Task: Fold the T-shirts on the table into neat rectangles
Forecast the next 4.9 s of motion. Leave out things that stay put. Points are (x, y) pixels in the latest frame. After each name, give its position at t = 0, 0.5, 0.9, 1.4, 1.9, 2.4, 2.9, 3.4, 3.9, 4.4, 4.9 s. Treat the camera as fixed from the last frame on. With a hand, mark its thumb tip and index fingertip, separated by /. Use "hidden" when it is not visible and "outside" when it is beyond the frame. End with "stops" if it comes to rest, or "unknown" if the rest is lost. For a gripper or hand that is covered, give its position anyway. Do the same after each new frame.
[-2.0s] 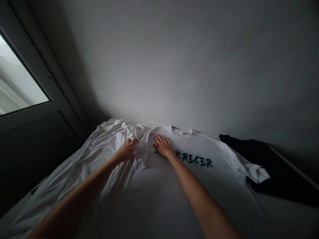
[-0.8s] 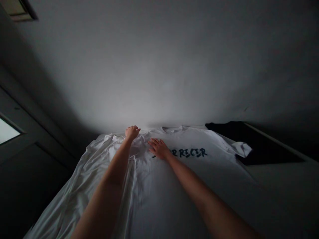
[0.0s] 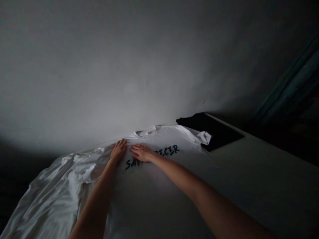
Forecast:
white T-shirt with dark lettering: (157, 183) (159, 181) (160, 179) (162, 178) (162, 184) (161, 186) (161, 179) (160, 179) (162, 180) (161, 179) (159, 180)
left hand: (126, 146)/(128, 141) (124, 143)/(122, 138) (121, 139)/(119, 140) (147, 140)/(149, 134) (139, 150)/(138, 143) (186, 139)/(184, 133) (194, 136)/(188, 129) (200, 140)/(190, 129) (197, 137)/(192, 129) (199, 137)/(191, 129) (203, 141)/(190, 130)

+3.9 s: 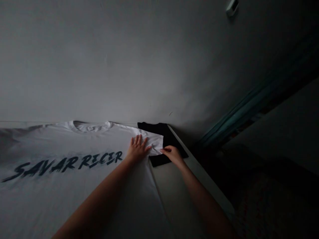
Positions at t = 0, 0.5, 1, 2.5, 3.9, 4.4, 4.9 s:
white T-shirt with dark lettering: (82, 198) (81, 196) (80, 196) (79, 197) (79, 202) (78, 202) (68, 209)
left hand: (149, 148)/(148, 138) (151, 149)/(147, 138) (153, 154)/(146, 138) (153, 155)/(147, 139) (146, 137)/(145, 131) (144, 138)/(144, 133) outside
right hand: (160, 149)/(162, 150) (158, 155)/(164, 160) (158, 136)/(161, 134) (163, 135)/(159, 133) (161, 148)/(160, 145) unknown

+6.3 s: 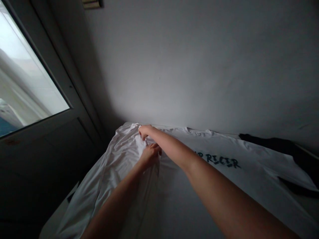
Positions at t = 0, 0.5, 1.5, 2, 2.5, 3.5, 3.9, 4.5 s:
white T-shirt with dark lettering: (207, 189) (205, 189) (204, 188) (205, 188) (203, 188) (202, 184) stops
left hand: (155, 154)/(161, 155) (152, 149)/(151, 138) (152, 148)/(145, 153) (153, 149)/(147, 153) (146, 154)/(142, 158) (164, 129)/(161, 128) (165, 127)/(165, 125) (183, 135)/(184, 130)
right hand: (138, 139)/(138, 134) (146, 126)/(144, 125) (144, 126)/(143, 124) (144, 130)/(141, 129) (137, 130)/(136, 128) (164, 162)/(164, 149) (163, 164)/(161, 151) (162, 163)/(163, 149)

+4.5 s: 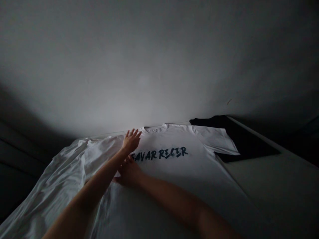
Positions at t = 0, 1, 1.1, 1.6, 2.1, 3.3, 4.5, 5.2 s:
white T-shirt with dark lettering: (162, 181) (164, 186) (164, 190) (166, 198) (164, 191) (163, 176) (161, 178) (161, 188)
left hand: (139, 137)/(142, 132) (147, 179)/(144, 165) (130, 192)/(126, 176) outside/(163, 209) outside/(107, 226) (132, 140)/(130, 134) (138, 147)/(131, 139) (111, 194)/(109, 194)
right hand: (112, 180)/(113, 162) (161, 179)/(161, 165) (185, 186)/(183, 170) (176, 238)/(175, 207) (236, 225)/(222, 198) (137, 137)/(136, 132) (158, 131)/(159, 125) (110, 143)/(106, 139)

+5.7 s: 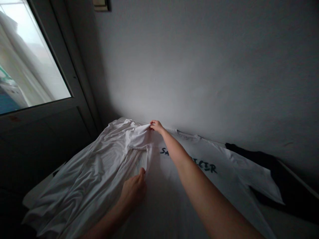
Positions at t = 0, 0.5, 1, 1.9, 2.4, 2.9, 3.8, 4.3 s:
white T-shirt with dark lettering: (184, 187) (195, 188) (197, 191) (197, 191) (191, 186) (191, 187) (185, 182) (187, 184)
left hand: (141, 183)/(144, 173) (168, 196)/(172, 187) (172, 200)/(175, 192) (178, 204)/(180, 192) (162, 142)/(162, 137) (196, 150)/(201, 149) (165, 128)/(167, 128) (168, 126)/(169, 126)
right hand: (150, 127)/(149, 125) (173, 133)/(174, 129) (178, 135)/(178, 132) (179, 132)/(179, 136) (176, 135)/(173, 130) unknown

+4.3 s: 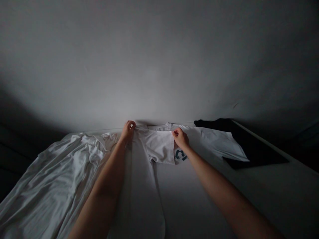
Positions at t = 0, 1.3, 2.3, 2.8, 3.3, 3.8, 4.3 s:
left hand: (134, 126)/(136, 126) (134, 130)/(133, 126) (139, 142)/(140, 131) (138, 141)/(140, 131) (138, 141)/(140, 130) (153, 146)/(155, 139) (158, 148)/(156, 138)
right hand: (172, 133)/(173, 132) (174, 134)/(172, 132) (144, 141)/(145, 132) (157, 143)/(160, 133) (156, 154)/(153, 144) (154, 158)/(152, 149) (162, 159)/(160, 156)

